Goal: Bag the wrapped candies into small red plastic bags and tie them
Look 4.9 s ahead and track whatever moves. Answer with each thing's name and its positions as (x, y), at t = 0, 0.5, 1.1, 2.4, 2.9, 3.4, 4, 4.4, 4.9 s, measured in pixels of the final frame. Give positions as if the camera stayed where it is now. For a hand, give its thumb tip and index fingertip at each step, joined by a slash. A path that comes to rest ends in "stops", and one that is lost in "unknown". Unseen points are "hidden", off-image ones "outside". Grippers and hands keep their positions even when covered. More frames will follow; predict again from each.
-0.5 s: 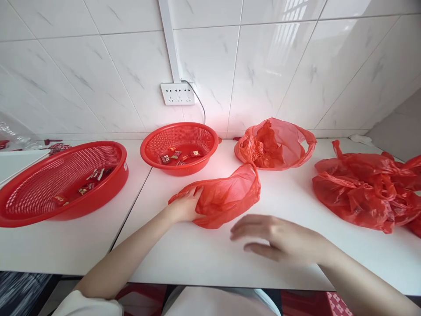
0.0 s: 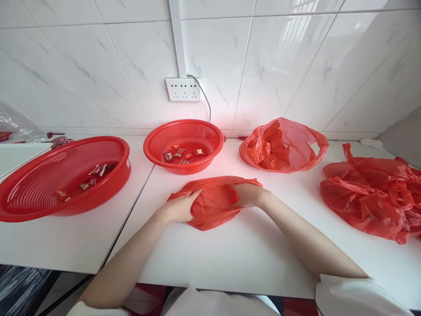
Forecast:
small red plastic bag: (214, 202) (209, 197) (208, 189) (206, 198) stops
red plastic colander basket: (184, 146) (184, 146) (184, 146) (197, 133) (225, 138) (242, 142) (168, 114) (177, 113) (199, 132)
dark red candy with white print: hidden hidden hidden (188, 169) (188, 169) (204, 177) (223, 181) (214, 189) (214, 189)
left hand: (200, 219)/(204, 189) (201, 211)/(204, 188) (201, 202)/(202, 188) (198, 185)/(206, 179) (206, 193)/(208, 190) (210, 199)/(209, 203) (189, 177)/(190, 170) (192, 178)/(193, 172) (195, 182)/(199, 179)

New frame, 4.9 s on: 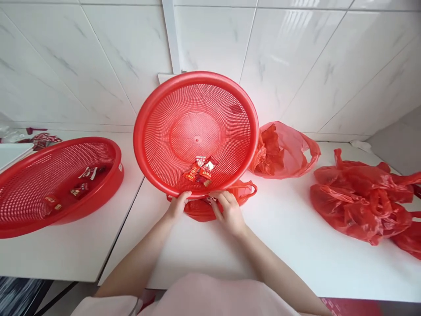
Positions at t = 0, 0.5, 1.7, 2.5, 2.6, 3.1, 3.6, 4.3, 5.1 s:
small red plastic bag: (207, 207) (207, 207) (207, 207) (212, 191) (211, 193) (201, 191) stops
red plastic colander basket: (196, 136) (210, 142) (164, 125) (166, 125) (172, 126) (202, 131) (194, 134) (182, 124) (180, 130)
red and white wrapped candy: (210, 164) (218, 167) (206, 192) hidden hidden hidden hidden hidden hidden
orange-red wrapped candy: (189, 176) (189, 176) (189, 176) (189, 176) (189, 176) (195, 170) (195, 183) (196, 192) (196, 192)
dark red and gold candy: (204, 181) (204, 181) (204, 181) (204, 181) (204, 181) (204, 181) (204, 181) (199, 174) (209, 184)
left hand: (192, 190)/(196, 185) (194, 195)/(197, 191) (181, 182)/(180, 170) (181, 183)/(182, 172) (184, 184)/(186, 175) (198, 194)/(200, 184) (191, 189)/(194, 179) (187, 186)/(187, 175) (182, 184)/(183, 173)
right hand: (215, 202)/(210, 197) (211, 177)/(209, 174) (223, 188)/(215, 191) (235, 183)/(232, 186) (227, 180)/(228, 185) (197, 195)/(192, 176) (204, 191)/(192, 191) (210, 179)/(201, 175) (210, 185)/(209, 182)

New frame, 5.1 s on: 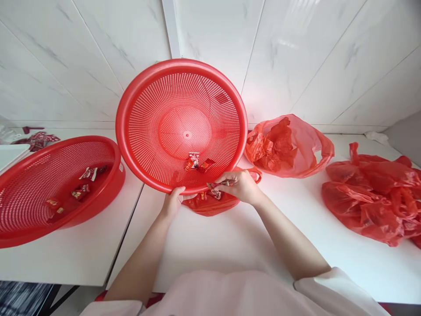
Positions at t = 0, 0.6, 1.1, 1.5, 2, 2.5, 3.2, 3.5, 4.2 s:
red plastic colander basket: (182, 127) (183, 124) (189, 129) (197, 129) (174, 127) (195, 131) (185, 125) (176, 124) (191, 120)
red wrapped candy: (207, 164) (207, 164) (211, 171) (209, 179) (220, 186) hidden hidden hidden hidden
orange-red wrapped candy: (189, 163) (189, 163) (189, 163) (189, 163) (189, 163) (189, 163) (215, 182) (218, 185) hidden
dark red candy with white print: (194, 159) (194, 159) (194, 159) (194, 159) (194, 159) (194, 159) (194, 159) (194, 159) (211, 184)
left hand: (186, 186)/(186, 173) (188, 187)/(189, 174) (189, 188)/(193, 176) (193, 191)/(196, 178) (184, 185)/(184, 171) (197, 192)/(198, 177) (190, 189)/(192, 175) (186, 187)/(187, 174) (188, 190)/(191, 179)
right hand: (216, 188)/(215, 184) (220, 177)/(216, 172) (208, 193)/(206, 180) (209, 196)/(204, 180) (223, 192)/(215, 192) (215, 186)/(208, 176) (223, 184)/(208, 178) (225, 178)/(215, 175) (221, 186)/(209, 185)

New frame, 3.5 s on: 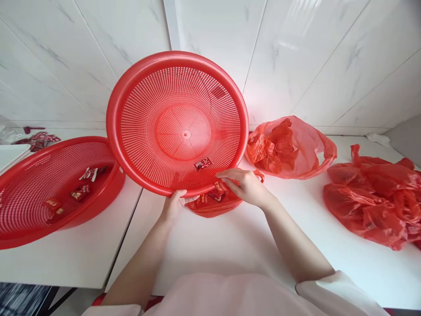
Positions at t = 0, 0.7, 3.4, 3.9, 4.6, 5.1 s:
small red plastic bag: (214, 203) (214, 203) (214, 203) (214, 203) (217, 203) (235, 214)
red plastic colander basket: (178, 125) (191, 121) hidden (20, 225) (13, 212) (13, 212)
red plastic colander basket: (59, 190) (59, 190) hidden (184, 149) stops
dark red candy with white print: (203, 163) (213, 186) hidden hidden hidden hidden
right hand: (227, 180)/(216, 177) (222, 187)/(209, 186) (129, 245)/(129, 219) (103, 223)/(107, 187) (246, 187)/(246, 179) (308, 163)/(291, 162)

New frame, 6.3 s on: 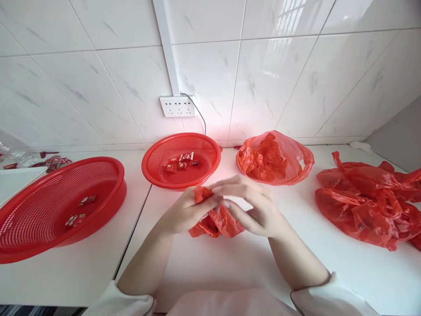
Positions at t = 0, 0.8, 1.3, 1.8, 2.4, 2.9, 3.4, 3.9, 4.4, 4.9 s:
small red plastic bag: (216, 218) (196, 203) (213, 210) (218, 214) (218, 202) (224, 204) (222, 201) (222, 192) (221, 198) (231, 188)
left hand: (224, 197)/(222, 213) (209, 190)/(210, 190) (203, 192)/(210, 199) (219, 194)/(219, 175) (197, 179)/(189, 185) (203, 178)/(204, 191) (204, 174)/(200, 186) (203, 175)/(201, 186) (199, 174)/(195, 188) (171, 186)/(167, 201)
right hand: (226, 205)/(213, 193) (228, 205)/(222, 202) (217, 181)/(205, 169) (219, 181)/(218, 180) (234, 178)/(235, 181) (232, 165)/(231, 170) (235, 166)/(231, 159) (243, 159)/(246, 158) (247, 161)/(246, 159) (325, 140)/(299, 154)

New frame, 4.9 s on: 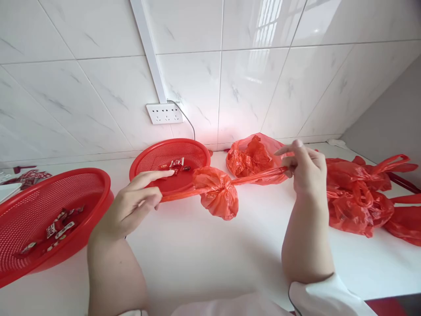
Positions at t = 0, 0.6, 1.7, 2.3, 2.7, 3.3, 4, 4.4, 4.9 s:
small red plastic bag: (219, 193) (225, 217) (382, 184) stops
small red plastic bag: hidden hidden hidden hidden (250, 164) (261, 180) (239, 146) (200, 189) (199, 222)
large translucent red bag of bags: (259, 159) (259, 159) (259, 159) (259, 159) (259, 159) (269, 184) (258, 172) stops
left hand: (158, 196)/(155, 211) (193, 191)/(194, 182) (191, 191)/(192, 184) (185, 188)/(186, 183) (187, 187)/(189, 186) (197, 192)/(199, 194) (193, 179)/(186, 161) (170, 169)/(173, 171) (195, 198)/(200, 203)
right hand: (300, 142)/(280, 156) (220, 223)/(210, 199) (278, 155)/(268, 152) unknown

